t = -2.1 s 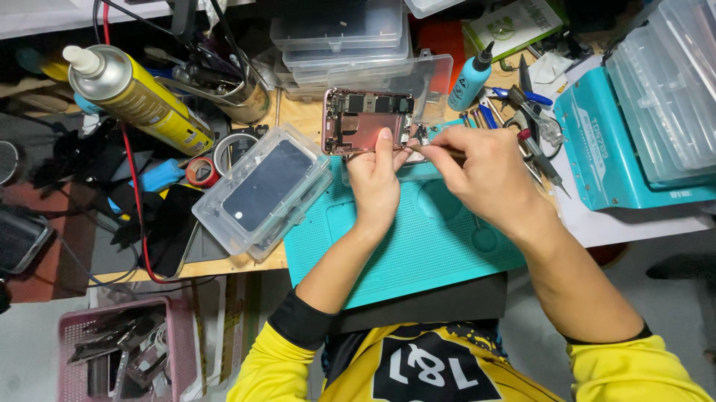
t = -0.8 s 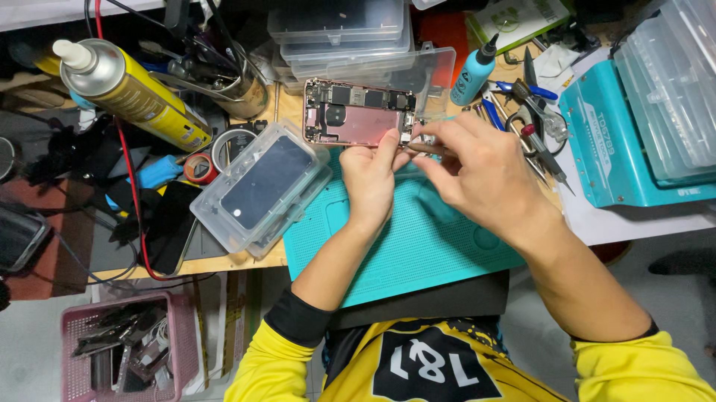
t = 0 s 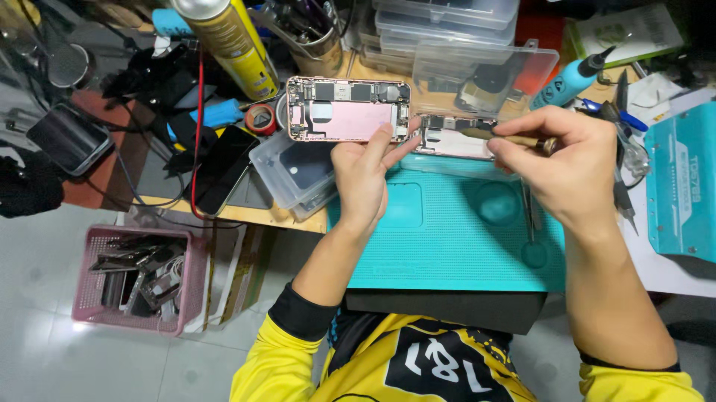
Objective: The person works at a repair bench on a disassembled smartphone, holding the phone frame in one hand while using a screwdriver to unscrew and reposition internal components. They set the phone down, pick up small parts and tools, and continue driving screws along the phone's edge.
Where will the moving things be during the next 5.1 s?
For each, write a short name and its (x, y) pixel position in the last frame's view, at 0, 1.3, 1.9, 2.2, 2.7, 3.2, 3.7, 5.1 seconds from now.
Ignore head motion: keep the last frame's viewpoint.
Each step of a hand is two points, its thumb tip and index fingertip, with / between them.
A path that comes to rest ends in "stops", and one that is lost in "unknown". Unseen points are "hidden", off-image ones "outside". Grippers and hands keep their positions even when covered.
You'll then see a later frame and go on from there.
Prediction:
pink opened phone frame: (348, 111) (463, 128) (363, 110) (384, 108) (416, 109) (424, 118) (437, 129) (410, 121)
gold precision screwdriver: (503, 136) (526, 128) (512, 149) (538, 130) (519, 170) (508, 173) (479, 154) (480, 153)
left hand: (386, 125)/(400, 112) (484, 145)/(491, 138) (389, 126)/(412, 139) (417, 127)/(438, 127) (459, 148)/(465, 136) (460, 154)/(463, 148) (451, 140)/(462, 124) (426, 134)/(437, 134)
right hand: (496, 140)/(502, 128) (494, 133)/(495, 138) (504, 155)/(514, 153) (533, 126)/(541, 138) (505, 169)/(506, 153) (493, 169)/(495, 155) (491, 157)/(479, 164) (465, 153)/(463, 143)

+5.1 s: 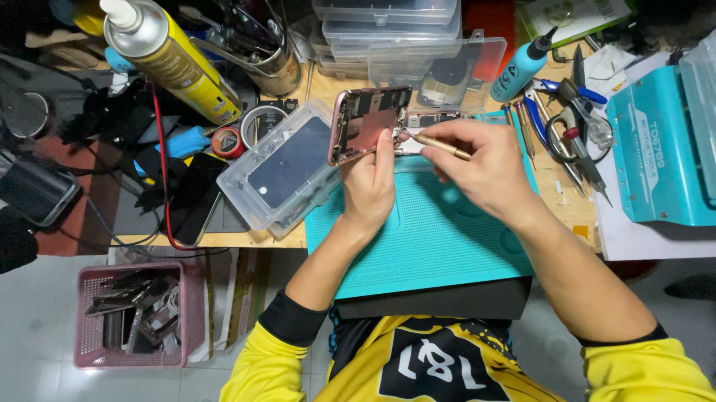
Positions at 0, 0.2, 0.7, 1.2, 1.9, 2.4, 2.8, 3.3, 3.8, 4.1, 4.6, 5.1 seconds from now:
pink opened phone frame: (369, 124) (380, 124) (387, 122) (361, 113) (344, 125) (366, 115) (386, 114) (391, 115) (393, 113) stops
gold precision screwdriver: (441, 146) (437, 140) (463, 150) (501, 154) (481, 125) (498, 121) (498, 141) (482, 146) (475, 136) (468, 138) (476, 137) (474, 135)
left hand: (386, 134)/(398, 133) (395, 136)/(410, 136) (407, 136)/(423, 138) (388, 132)/(403, 132) (369, 138)/(386, 137) (391, 129)/(411, 124) (411, 132)/(429, 129) (417, 133)/(432, 128) (414, 130)/(431, 128) (415, 131)/(431, 130) (421, 128)/(438, 126) (417, 129)/(433, 122)
right hand: (427, 148)/(424, 139) (441, 142)/(433, 141) (453, 150)/(444, 139) (488, 173)/(475, 141) (475, 133)/(480, 133) (487, 132)/(486, 124) (477, 143)/(519, 105) (464, 144)/(501, 115) (453, 146)/(468, 101) (454, 148)/(457, 95) (457, 150)/(478, 94) (454, 145)/(484, 88)

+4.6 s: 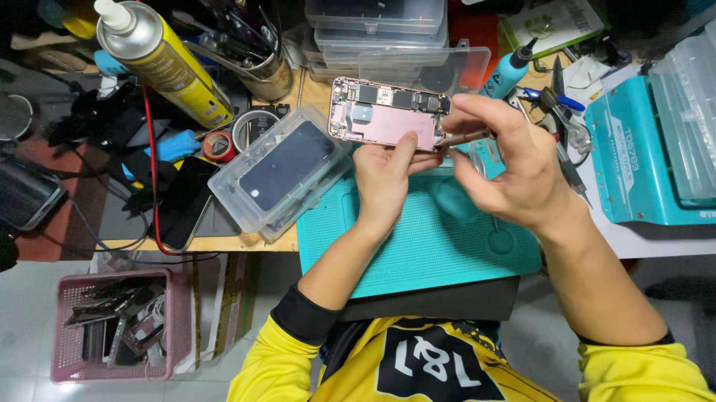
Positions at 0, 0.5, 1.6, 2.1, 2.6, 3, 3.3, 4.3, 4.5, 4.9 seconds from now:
pink opened phone frame: (388, 115) (386, 114) (358, 115) (336, 115) (380, 100) (385, 96) (384, 97) (406, 107) (423, 142) (421, 127)
gold precision screwdriver: (463, 137) (462, 136) (508, 121) (464, 116) (467, 159) (457, 161) (459, 162) (426, 149) (427, 153) (429, 162)
left hand: (411, 131)/(427, 129) (407, 132)/(422, 126) (379, 141)/(393, 121) (349, 151)/(353, 132) (389, 137)/(402, 125) (396, 140)/(405, 126) (394, 140)/(404, 127) (386, 155)/(383, 117) (385, 152)/(388, 116) (387, 150)/(389, 115)
right hand: (446, 151)/(465, 96) (443, 146)/(470, 90) (483, 130)/(511, 86) (456, 124)/(460, 117) (449, 162)/(479, 133) (445, 166)/(467, 139) (448, 167)/(470, 138) (450, 144)/(432, 149) (442, 159)/(429, 167) (426, 153)/(420, 163)

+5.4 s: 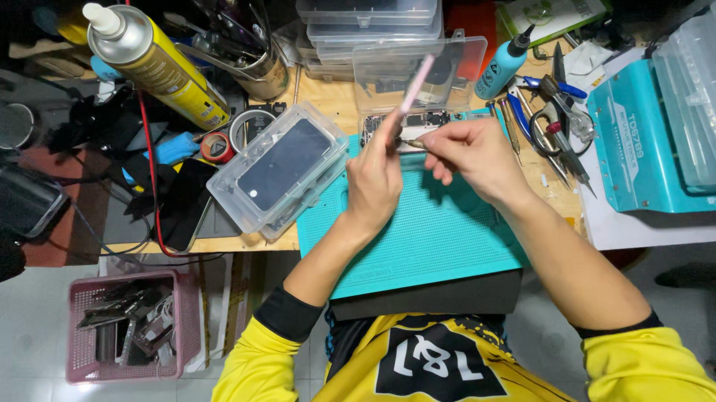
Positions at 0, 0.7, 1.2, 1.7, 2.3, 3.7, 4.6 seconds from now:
pink opened phone frame: (411, 98) (376, 94) (377, 96) (383, 96) (333, 98) (361, 81) (381, 89)
gold precision screwdriver: (415, 143) (448, 155) (426, 151) (444, 157) (484, 145) (485, 110) (462, 142)
left hand: (388, 142)/(392, 117) (398, 149)/(400, 133) (396, 151)/(400, 136) (398, 152)/(401, 133) (365, 146)/(365, 126) (389, 132)/(392, 111) (413, 143)/(413, 122)
right hand: (426, 141)/(419, 143) (430, 152)/(425, 147) (427, 159)/(423, 146) (434, 159)/(425, 145) (475, 162)/(459, 133) (475, 119)/(477, 111) (449, 143)/(478, 113)

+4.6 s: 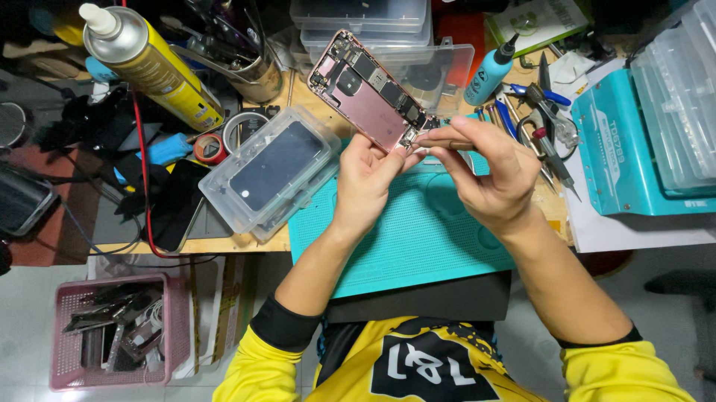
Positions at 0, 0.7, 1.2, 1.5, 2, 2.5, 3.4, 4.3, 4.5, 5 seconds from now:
pink opened phone frame: (370, 94) (361, 92) (375, 100) (371, 96) (353, 93) (355, 94) (366, 93) (341, 94) stops
gold precision screwdriver: (446, 144) (457, 145) (442, 143) (441, 143) (438, 139) (447, 138) (518, 122) (468, 127) (460, 131) (445, 147)
left hand: (401, 147)/(402, 126) (391, 137)/(399, 127) (382, 142)/(392, 125) (386, 140)/(398, 130) (381, 138)/(389, 126) (384, 139)/(389, 125) (397, 133)/(396, 114) (374, 139)/(384, 118) (379, 141)/(388, 120) (380, 140)/(391, 123)
right hand: (435, 145)/(461, 115) (435, 140)/(448, 136) (427, 143)/(422, 134) (429, 146)/(428, 127) (430, 142)/(428, 132) (434, 140)/(434, 130) (501, 121)/(503, 117) (456, 129)/(461, 118) (446, 132)/(465, 120) (435, 147)/(452, 136)

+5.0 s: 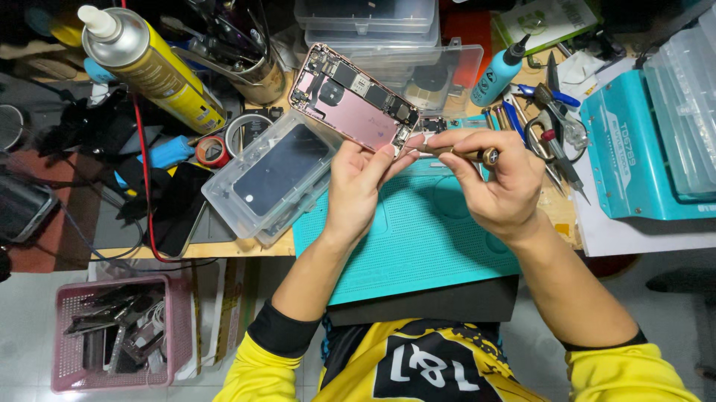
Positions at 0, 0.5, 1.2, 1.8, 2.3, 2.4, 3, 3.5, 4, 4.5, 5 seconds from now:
pink opened phone frame: (354, 99) (352, 99) (369, 130) (350, 113) (348, 109) (348, 109) (350, 109) (314, 120) (270, 139) (317, 124) (328, 119)
gold precision screwdriver: (456, 153) (454, 153) (436, 152) (437, 147) (439, 146) (438, 144) (442, 146) (416, 148) (445, 130) (425, 138) (435, 138)
left hand: (388, 144)/(399, 127) (388, 146)/(398, 134) (380, 153)/(391, 134) (378, 150)/(385, 131) (380, 149)/(389, 133) (380, 148)/(389, 131) (383, 149)/(391, 132) (354, 155)/(359, 144) (316, 167)/(319, 158) (356, 163)/(362, 154) (366, 159)/(372, 148)
right hand: (446, 153)/(465, 142) (440, 152)/(461, 144) (428, 159)/(429, 138) (425, 153)/(430, 131) (432, 149)/(433, 141) (430, 152)/(438, 132) (437, 148)/(438, 137) (412, 152)/(412, 140) (430, 132)/(434, 128) (415, 142)/(412, 134) (427, 142)/(427, 133)

